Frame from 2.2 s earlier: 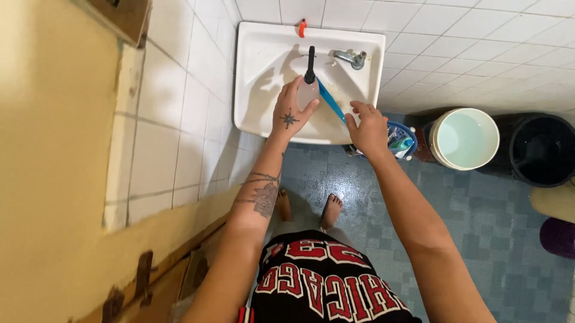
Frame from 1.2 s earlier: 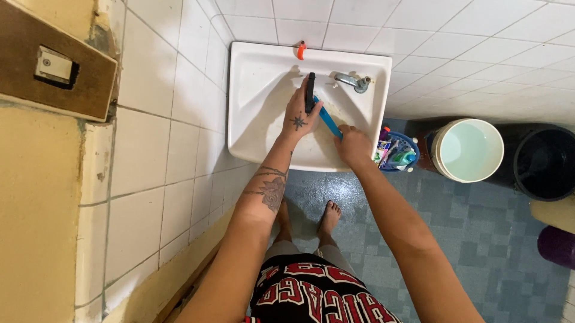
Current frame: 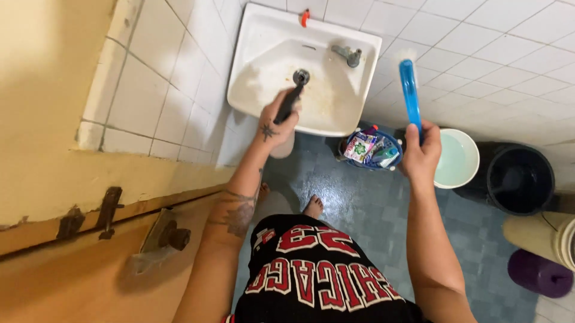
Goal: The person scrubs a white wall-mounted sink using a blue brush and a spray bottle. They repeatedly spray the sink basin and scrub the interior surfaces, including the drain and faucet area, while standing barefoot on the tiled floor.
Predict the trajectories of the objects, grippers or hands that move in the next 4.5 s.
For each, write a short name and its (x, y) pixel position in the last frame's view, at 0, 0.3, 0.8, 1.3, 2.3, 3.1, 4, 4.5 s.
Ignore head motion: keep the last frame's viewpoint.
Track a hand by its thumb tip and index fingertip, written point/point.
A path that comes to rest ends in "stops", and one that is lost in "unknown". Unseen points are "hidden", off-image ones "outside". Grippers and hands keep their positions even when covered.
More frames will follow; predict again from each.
translucent spray bottle with black trigger: (285, 124) (282, 139) (284, 123) (303, 110) (304, 108) (262, 114) (259, 108) (281, 104)
blue scrub brush with white bristles: (411, 97) (400, 114) (390, 115) (407, 105) (406, 75) (387, 74) (381, 77) (394, 82)
left hand: (296, 114)/(297, 91) (291, 126)/(297, 110) (298, 104)/(305, 96) (324, 86)/(329, 81) (323, 87)/(328, 84) (261, 81)/(262, 78) (259, 78)/(261, 72) (290, 77)/(294, 71)
right hand: (415, 127)/(418, 123) (405, 143)/(406, 142) (391, 143)/(394, 141) (407, 132)/(408, 132) (412, 107)/(412, 103) (391, 102)/(392, 99) (384, 103)/(385, 100) (395, 111)/(397, 108)

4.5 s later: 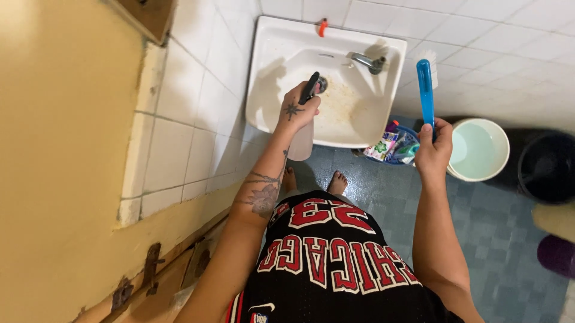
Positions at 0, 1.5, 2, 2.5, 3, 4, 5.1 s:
translucent spray bottle with black trigger: (304, 121) (305, 173) (307, 165) (311, 134) (319, 125) (304, 125) (311, 135)
blue scrub brush with white bristles: (427, 94) (430, 109) (409, 113) (388, 103) (428, 94) (376, 80) (388, 102)
left hand: (316, 100)/(319, 93) (319, 152)/(320, 152) (323, 145)/(324, 144) (326, 116)/(328, 113) (337, 115)/(343, 107) (312, 117)/(319, 97) (322, 125)/(328, 110)
right hand: (429, 125)/(430, 122) (434, 141)/(435, 137) (419, 141)/(421, 135) (401, 127)/(404, 121) (436, 119)/(436, 117) (393, 95)/(396, 89) (404, 116)/(412, 118)

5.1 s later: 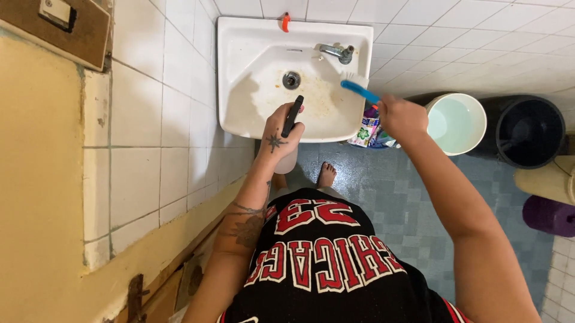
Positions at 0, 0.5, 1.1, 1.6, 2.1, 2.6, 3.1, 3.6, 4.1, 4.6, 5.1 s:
translucent spray bottle with black trigger: (288, 136) (285, 139) (300, 134) (308, 119) (303, 126) (301, 126) (298, 125) (293, 128) (293, 125) stops
blue scrub brush with white bristles: (362, 92) (362, 97) (362, 80) (363, 68) (361, 64) (362, 68) (358, 96) (386, 83) (345, 35) (336, 35) (326, 38)
left hand: (297, 125)/(301, 108) (295, 128)/(299, 112) (320, 119)/(321, 113) (325, 100)/(326, 101) (318, 109)/(320, 100) (315, 111)/(318, 99) (310, 112)/(315, 98) (304, 114)/(308, 98) stops
right hand: (379, 105)/(387, 105) (381, 109)/(389, 109) (371, 100)/(371, 103) (368, 93)/(370, 85) (366, 87)/(367, 81) (366, 91)/(368, 85) (373, 119)/(373, 113) (414, 96)/(418, 99) (376, 33)/(377, 39) (365, 38)/(367, 43) (354, 42)/(358, 46)

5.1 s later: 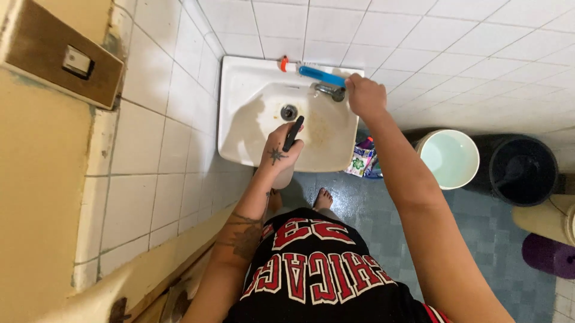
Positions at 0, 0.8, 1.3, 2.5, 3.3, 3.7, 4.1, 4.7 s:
translucent spray bottle with black trigger: (287, 153) (286, 155) (286, 150) (304, 159) (291, 156) (292, 165) (296, 169) (268, 198)
blue scrub brush with white bristles: (322, 76) (344, 74) (343, 73) (365, 123) (364, 127) (362, 138) (363, 134) (376, 142)
left hand: (298, 142)/(302, 127) (296, 141)/(301, 128) (297, 135)/(302, 122) (319, 146)/(322, 141) (301, 146)/(306, 128) (303, 155)/(308, 138) (309, 160)/(315, 145) (277, 179)/(281, 179)
right hand: (347, 81)/(351, 85) (381, 85)/(372, 81) (373, 76)/(373, 80) (374, 146)/(374, 152) (378, 146)/(384, 150) (373, 160)/(377, 165) (375, 155)/(377, 159) (389, 167)/(385, 169)

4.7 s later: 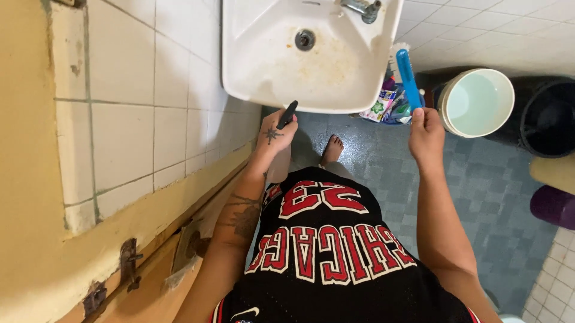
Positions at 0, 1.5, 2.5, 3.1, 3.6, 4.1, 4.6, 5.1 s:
translucent spray bottle with black trigger: (280, 144) (262, 132) (258, 132) (259, 138) (269, 137) (269, 137) (268, 130) (271, 126)
blue scrub brush with white bristles: (408, 81) (311, 80) (291, 44) (322, 81) (340, 90) (346, 98) (351, 94) (351, 85)
left hand: (291, 122)/(295, 122) (269, 111)/(270, 102) (265, 114)/(269, 104) (268, 118)/(271, 116) (285, 119)/(284, 119) (284, 120)/(284, 119) (283, 112)/(285, 107) (286, 110)/(288, 103)
right hand: (420, 110)/(414, 113) (328, 91)/(328, 84) (307, 66)/(305, 56) (338, 88)/(338, 82) (369, 106)/(364, 102) (366, 106)/(364, 100) (371, 104)/(370, 99) (367, 113)/(365, 95)

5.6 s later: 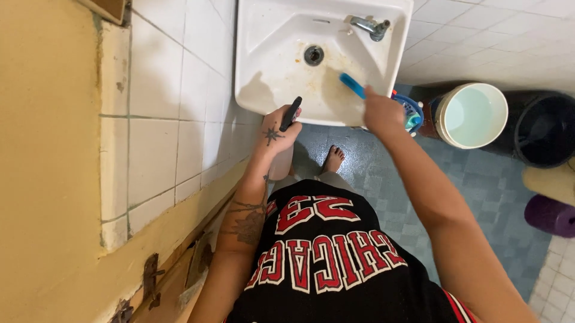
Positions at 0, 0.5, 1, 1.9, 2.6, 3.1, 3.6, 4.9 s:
translucent spray bottle with black trigger: (284, 139) (276, 144) (279, 144) (284, 138) (279, 139) (259, 134) (252, 137) (257, 137)
blue scrub brush with white bristles: (354, 87) (341, 69) (338, 66) (338, 50) (299, 15) (280, 35) (279, 16) outside
left hand: (293, 123)/(299, 116) (285, 127)/(291, 118) (289, 127)/(293, 117) (296, 122)/(299, 110) (291, 122)/(294, 106) (262, 111)/(263, 105) (255, 111)/(253, 101) (260, 117)/(262, 100)
right hand: (374, 113)/(369, 92) (356, 94)/(357, 82) (351, 84)/(354, 78) (366, 75)/(361, 65) (322, 32)/(324, 25) (302, 50)/(304, 45) (302, 35)/(303, 30) (308, 5)/(308, 0)

